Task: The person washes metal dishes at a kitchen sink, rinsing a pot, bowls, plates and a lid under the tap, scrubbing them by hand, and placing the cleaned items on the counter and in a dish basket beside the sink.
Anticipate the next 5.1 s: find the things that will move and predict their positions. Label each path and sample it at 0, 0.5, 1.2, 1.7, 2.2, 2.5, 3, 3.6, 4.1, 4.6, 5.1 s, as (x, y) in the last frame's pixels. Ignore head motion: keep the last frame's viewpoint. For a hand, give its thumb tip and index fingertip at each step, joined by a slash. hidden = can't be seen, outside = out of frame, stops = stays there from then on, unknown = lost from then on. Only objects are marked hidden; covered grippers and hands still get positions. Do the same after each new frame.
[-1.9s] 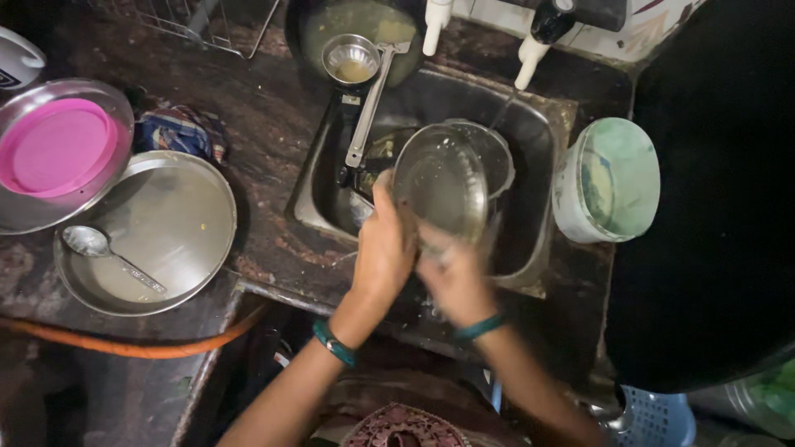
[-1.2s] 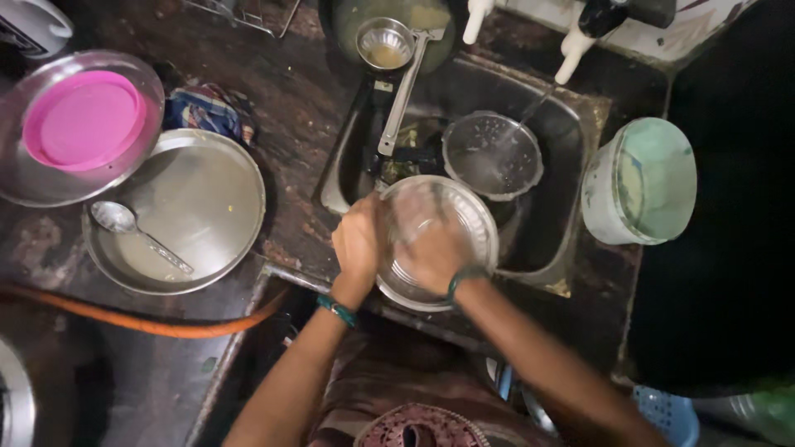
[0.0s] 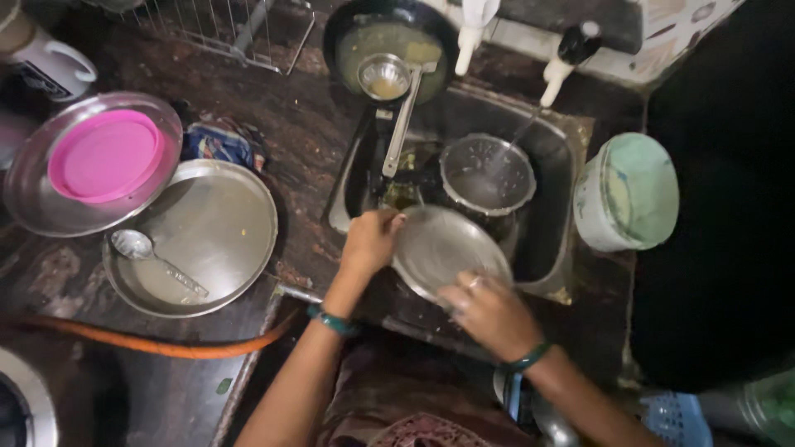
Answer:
small steel plate: (450, 255) (437, 217) (459, 221) (513, 199) hidden hidden hidden hidden hidden hidden hidden
steel spoon: (155, 258) (155, 258) (155, 258) (155, 258) (183, 234) (341, 206) (415, 211) hidden hidden hidden hidden
pink plastic lid: (106, 156) (106, 156) (106, 156) (106, 156) (106, 156) (106, 156) (106, 156) (107, 152) (287, 141) (428, 169) (429, 204)
dark green scrub pad: hidden hidden hidden hidden (506, 199) (403, 181) (440, 184) (557, 164) (522, 124) (505, 140) (480, 163)
left hand: (402, 216)/(399, 212) (399, 191)/(399, 230) (463, 247)/(442, 237) (382, 231)/(369, 205) (216, 235)/(210, 227) (314, 245)/(321, 229) (406, 223)/(413, 219) (148, 174)/(123, 165) (267, 161)/(269, 144) (380, 146)/(408, 144) (387, 193)/(402, 197)
right hand: (458, 311)/(448, 295) (459, 227)/(478, 191) (484, 171)/(478, 192) (536, 170)/(552, 189) (526, 165)/(493, 182) (413, 170)/(405, 165) (431, 169)/(438, 189) (581, 126)/(554, 133) (550, 103)/(522, 89) (442, 152)/(458, 116) (459, 149)/(460, 167)

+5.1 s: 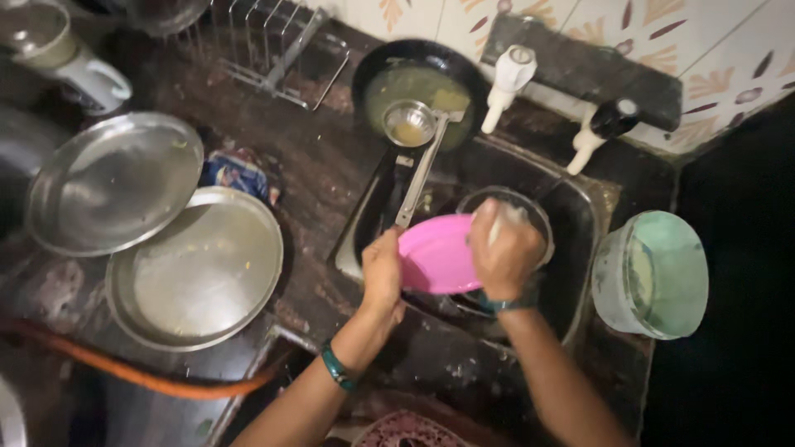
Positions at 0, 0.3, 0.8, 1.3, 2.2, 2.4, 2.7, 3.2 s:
pink plastic lid: (442, 253) (405, 297) (405, 286) (481, 258) (538, 200) stops
large deep-rimmed steel plate: (194, 269) (194, 269) (194, 269) (194, 269) (334, 259) (337, 256) (339, 253) (341, 245)
dark green scrub pad: (499, 223) (428, 296) (386, 277) hidden hidden hidden hidden (323, 322)
left hand: (401, 236)/(415, 242) (366, 295)/(375, 251) (359, 284)/(362, 254) (339, 270)/(331, 244) (269, 242)/(269, 227) (280, 233)/(279, 218) (279, 225)/(281, 218) (275, 229)/(277, 197)
right hand: (479, 208)/(478, 224) (416, 279)/(412, 282) (381, 304)/(393, 262) (456, 320)/(449, 299) (322, 332)/(317, 289) (336, 251)/(352, 201) (305, 271)/(290, 234) (322, 333)/(333, 305)

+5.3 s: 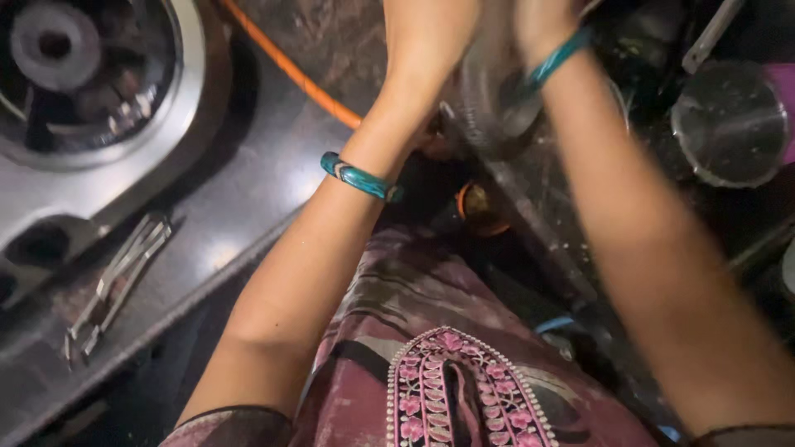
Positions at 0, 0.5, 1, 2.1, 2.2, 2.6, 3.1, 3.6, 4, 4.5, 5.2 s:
large shiny steel plate: outside outside outside outside outside outside outside (515, 34) (516, 34) (505, 32) outside
dark green scrub pad: hidden hidden hidden outside outside outside outside outside (509, 1) (451, 74) outside

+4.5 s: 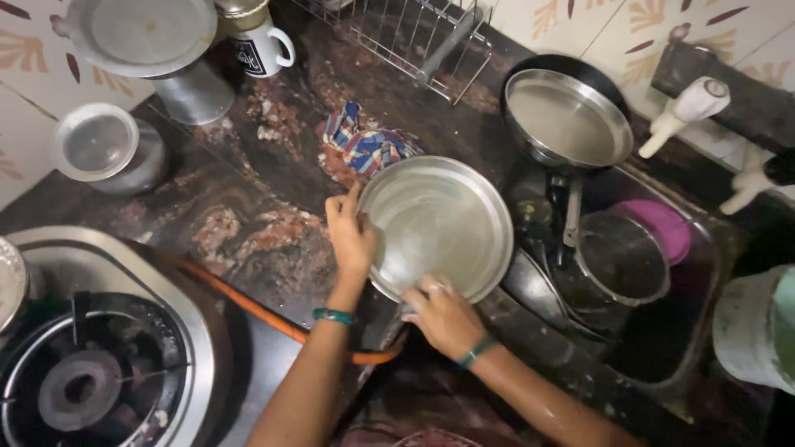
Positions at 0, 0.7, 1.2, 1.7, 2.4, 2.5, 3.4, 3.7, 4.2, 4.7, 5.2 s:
large shiny steel plate: (435, 232) (466, 203) (421, 235) (381, 246) (486, 246) (455, 235) (429, 196) stops
dark green scrub pad: (410, 307) (516, 151) hidden hidden hidden hidden outside stops
pale green plastic tub: (758, 329) (758, 329) (758, 329) (758, 329) (758, 329) (758, 329) outside outside stops
steel pressure cooker pot: (620, 258) (620, 258) (620, 258) (620, 258) (620, 258) (620, 258) (620, 258) (620, 258) (620, 258) (604, 271) (617, 272)
left hand: (359, 218)/(356, 183) (452, 248)/(429, 245) (423, 236)/(410, 213) (310, 213)/(331, 242) (466, 290)/(440, 286) (467, 294)/(448, 284) (526, 249)/(538, 221) (526, 234)/(526, 211) (509, 250)/(505, 232) (533, 289)/(528, 262) (640, 224)/(629, 218)
right hand: (417, 317)/(418, 301) (511, 142)/(502, 160) (459, 129)/(456, 154) (374, 199)/(374, 157) (733, 166)/(686, 161) outside outside (721, 225)/(739, 217) (544, 261)/(538, 262) (543, 281)/(538, 294) (603, 257)/(592, 260)

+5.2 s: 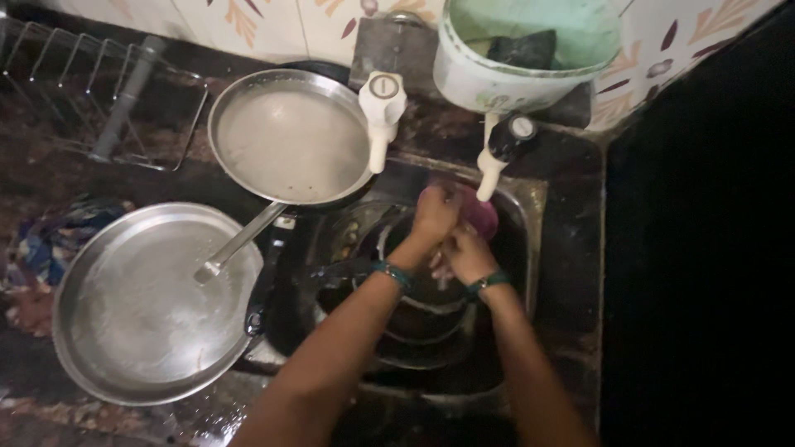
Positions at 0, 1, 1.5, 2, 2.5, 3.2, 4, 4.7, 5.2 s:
steel pressure cooker pot: (437, 273) (437, 273) (437, 273) (437, 273) (437, 273) (437, 273) (416, 248) (431, 265) (445, 268)
left hand: (464, 193)/(457, 186) (438, 191)/(462, 191) (479, 186)/(467, 186) (450, 197)/(460, 215) (491, 202)/(499, 208) (448, 194)/(454, 199) (372, 224)/(368, 211) (389, 255)/(393, 249) (420, 236)/(420, 226)
right hand: (443, 239)/(436, 245) (440, 145)/(428, 171) (453, 186)/(463, 182) (445, 203)/(441, 198) (483, 184)/(477, 183) outside outside (426, 252)/(423, 247) (428, 234)/(408, 238)

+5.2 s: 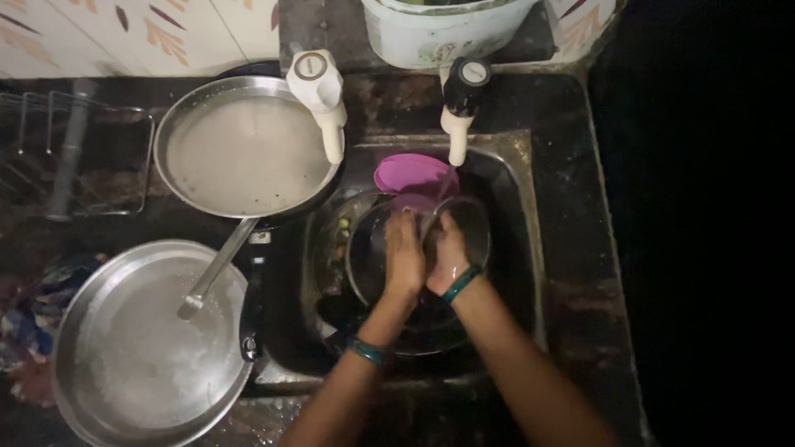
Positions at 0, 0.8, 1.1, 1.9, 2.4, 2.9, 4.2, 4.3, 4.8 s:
steel pressure cooker pot: (447, 246) (404, 225) (420, 210) (431, 202) (433, 216) (430, 214) (447, 214) (446, 209) (427, 221)
left hand: (415, 220)/(414, 209) (354, 257)/(379, 245) (367, 228)/(387, 220) (393, 172)/(407, 201) (369, 178)/(391, 207) (338, 212)/(359, 202) (396, 194)/(411, 164) (396, 213)/(394, 175) (392, 207)/(403, 162)
right hand: (423, 216)/(405, 224) (480, 219)/(455, 216) (458, 248)/(442, 251) (421, 180)/(416, 157) (397, 235)/(386, 200) (465, 146)/(447, 143) (445, 301)/(459, 297) (434, 289)/(446, 294) (493, 198)/(486, 189)

